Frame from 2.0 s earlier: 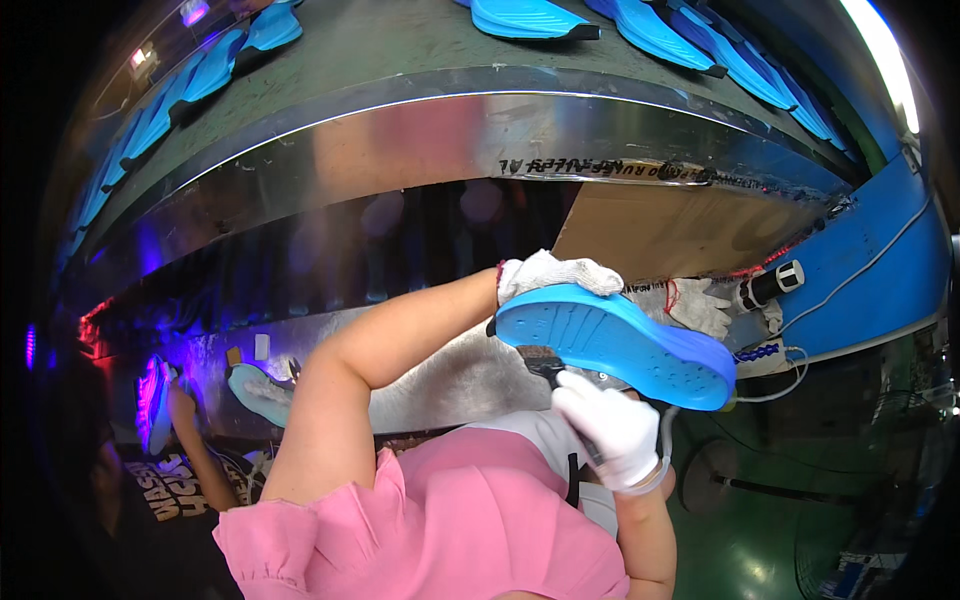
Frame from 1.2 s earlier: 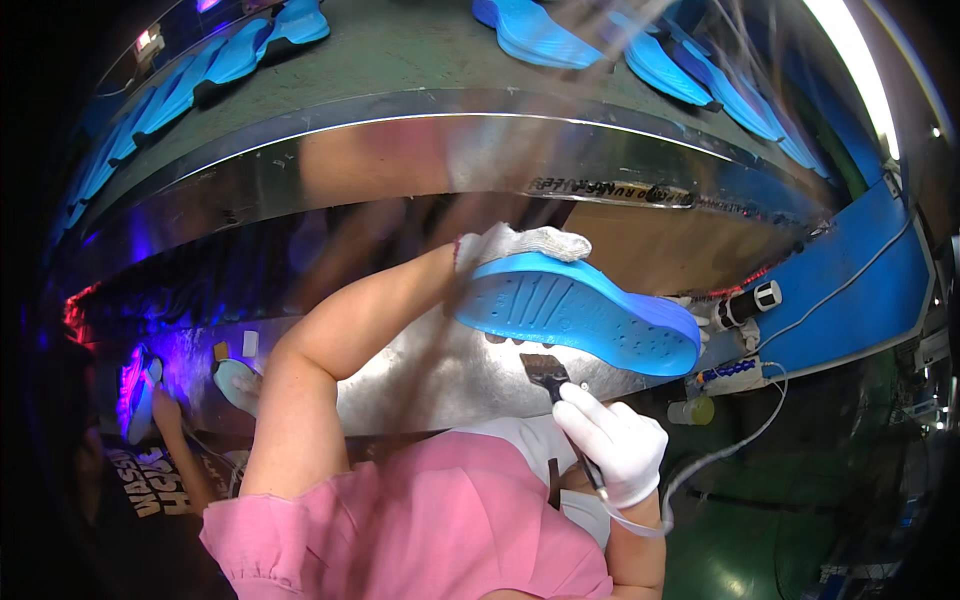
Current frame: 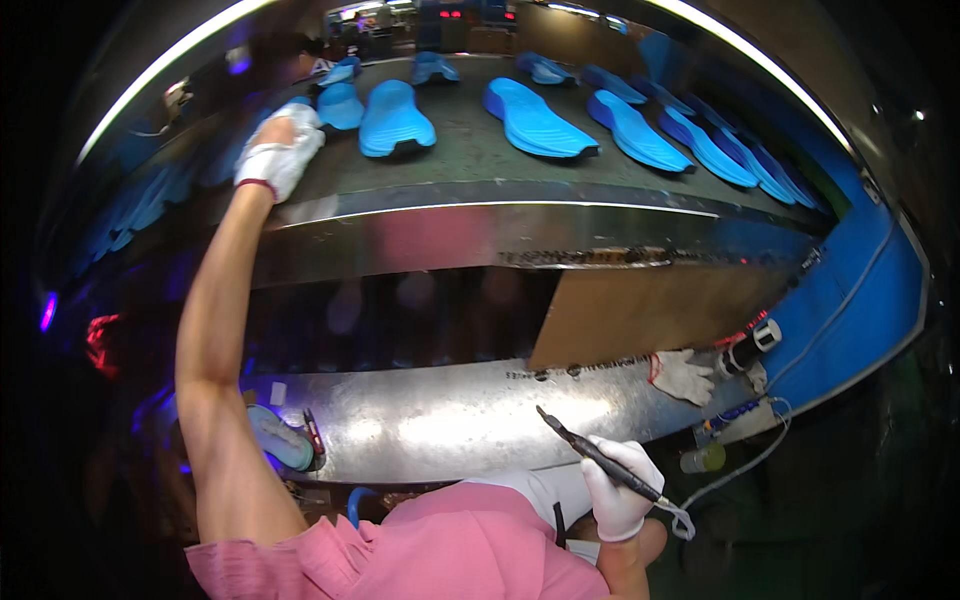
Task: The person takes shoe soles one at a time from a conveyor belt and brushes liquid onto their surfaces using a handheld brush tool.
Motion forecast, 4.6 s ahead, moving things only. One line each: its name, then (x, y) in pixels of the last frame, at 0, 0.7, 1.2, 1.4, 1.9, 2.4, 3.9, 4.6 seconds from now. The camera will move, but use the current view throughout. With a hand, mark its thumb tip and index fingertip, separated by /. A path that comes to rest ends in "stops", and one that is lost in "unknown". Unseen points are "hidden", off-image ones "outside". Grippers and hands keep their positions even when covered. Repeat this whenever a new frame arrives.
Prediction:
blue shoe sole: (341, 105) (574, 410) (573, 415) (582, 413) (583, 395) (606, 381) (599, 396) (282, 46)
black brush with feed tube: (603, 459) (641, 450) (584, 452) (622, 441) (561, 463) (557, 475) (598, 475) (606, 466)
left hand: (318, 132)/(316, 125) (532, 468)/(541, 460) (539, 405)/(574, 425) (545, 405)/(580, 427) (554, 385)/(601, 414) (556, 350)/(610, 381) (545, 375)/(580, 352) (254, 53)/(303, 47)
right hand: (581, 461)/(599, 446) (639, 445)/(641, 445) (571, 439)/(580, 437) (585, 439)/(595, 434) (551, 457)/(563, 446) (562, 473)/(564, 456) (613, 472)/(602, 451) (582, 475)/(608, 455)

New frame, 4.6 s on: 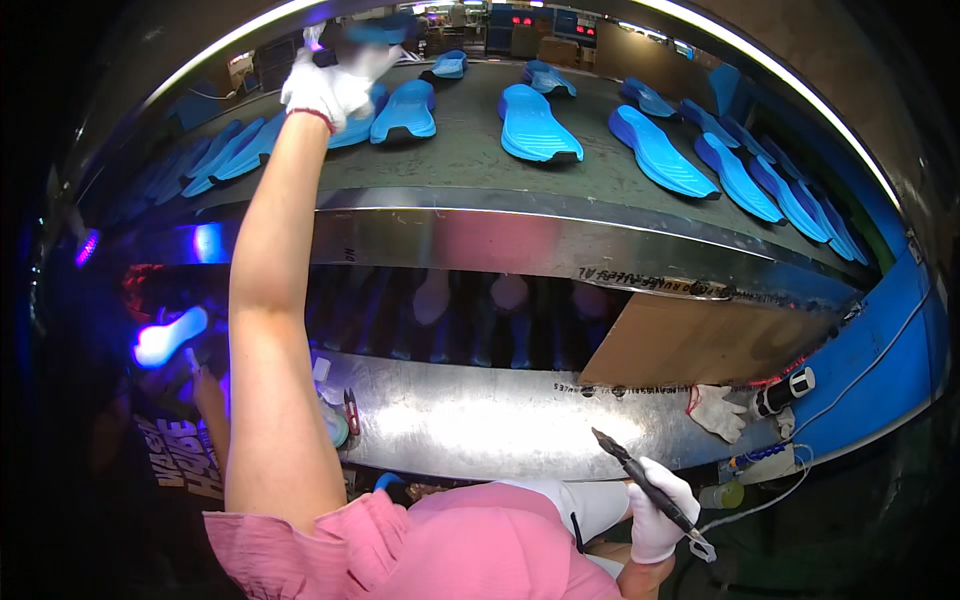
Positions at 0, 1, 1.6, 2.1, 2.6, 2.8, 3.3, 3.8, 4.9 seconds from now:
blue shoe sole: (375, 30) (593, 145) stops
blue shoe sole: (405, 112) (593, 439) (610, 430) (636, 429) (635, 405) (639, 399) (651, 448) (639, 448) (508, 135)
black brush with feed tube: (645, 483) (661, 476) (594, 478) (673, 456) (592, 472) (606, 472) (606, 471) (614, 468) (638, 486)
left hand: (348, 32)/(398, 35) (553, 480)/(561, 468) (576, 416)/(616, 440) (591, 406)/(632, 434) (586, 380)/(645, 418) (587, 368)/(645, 403) (638, 379)/(656, 414) (617, 396)/(641, 390) (428, 169)/(559, 183)
right hand: (622, 490)/(648, 474) (661, 475)/(664, 474) (587, 471)/(597, 468) (640, 451)/(653, 442) (595, 469)/(609, 461) (609, 465)/(622, 456) (599, 482)/(603, 462) (608, 481)/(614, 463) (614, 490)/(643, 477)

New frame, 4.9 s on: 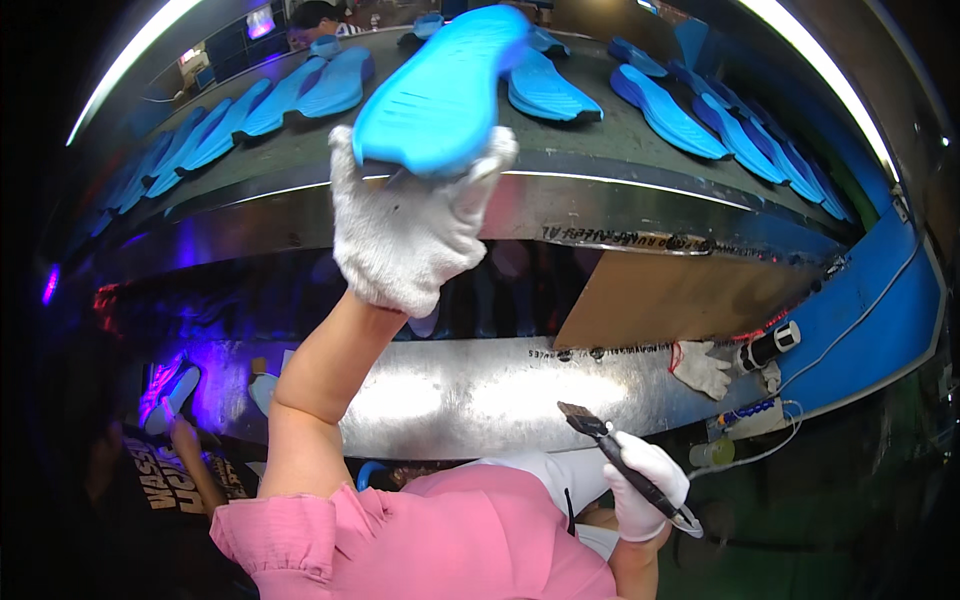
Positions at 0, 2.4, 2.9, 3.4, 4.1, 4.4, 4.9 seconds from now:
blue shoe sole: (442, 93) (426, 81) stops
blue shoe sole: (333, 84) (333, 84) (333, 84) (480, 202) (573, 389) (607, 397) (626, 389)
black brush with feed tube: (622, 463) hidden hidden hidden (648, 444) (667, 426) (593, 445)
left hand: (352, 140)/(500, 137) (308, 134)/(303, 126) (305, 133)/(300, 123) (472, 395)/(464, 388) (538, 364)/(580, 397) (569, 382)/(613, 411) (589, 388)/(630, 406)

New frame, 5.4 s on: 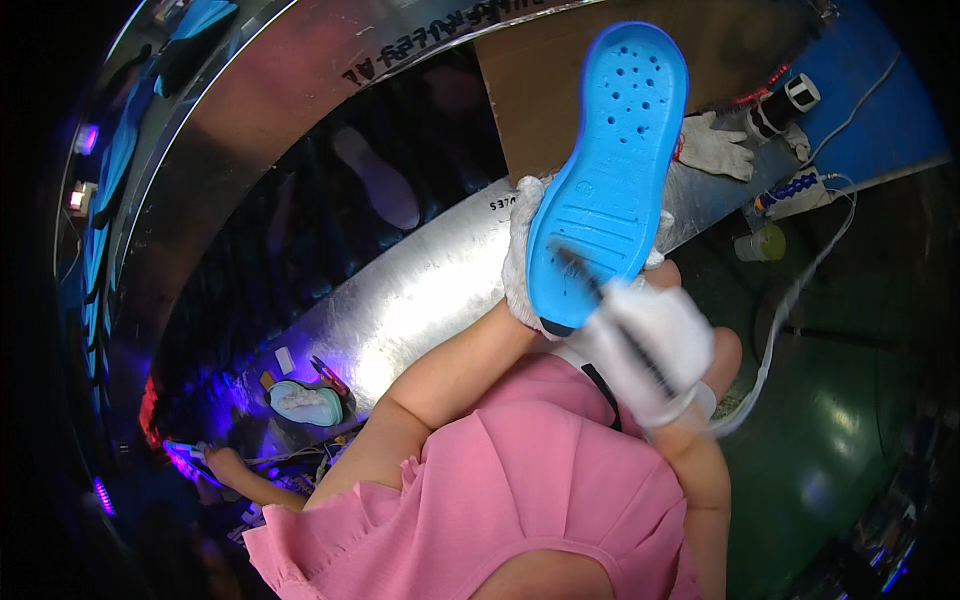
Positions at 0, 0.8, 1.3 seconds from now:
blue shoe sole: (607, 180) (635, 236) (620, 207)
black brush with feed tube: (615, 318) (604, 312) (640, 310)
left hand: (514, 172)/(624, 171) (574, 230)/(611, 181) (545, 206)/(576, 156)
right hand: (593, 315)/(609, 292) (602, 325)/(602, 302) (636, 319)/(635, 299)

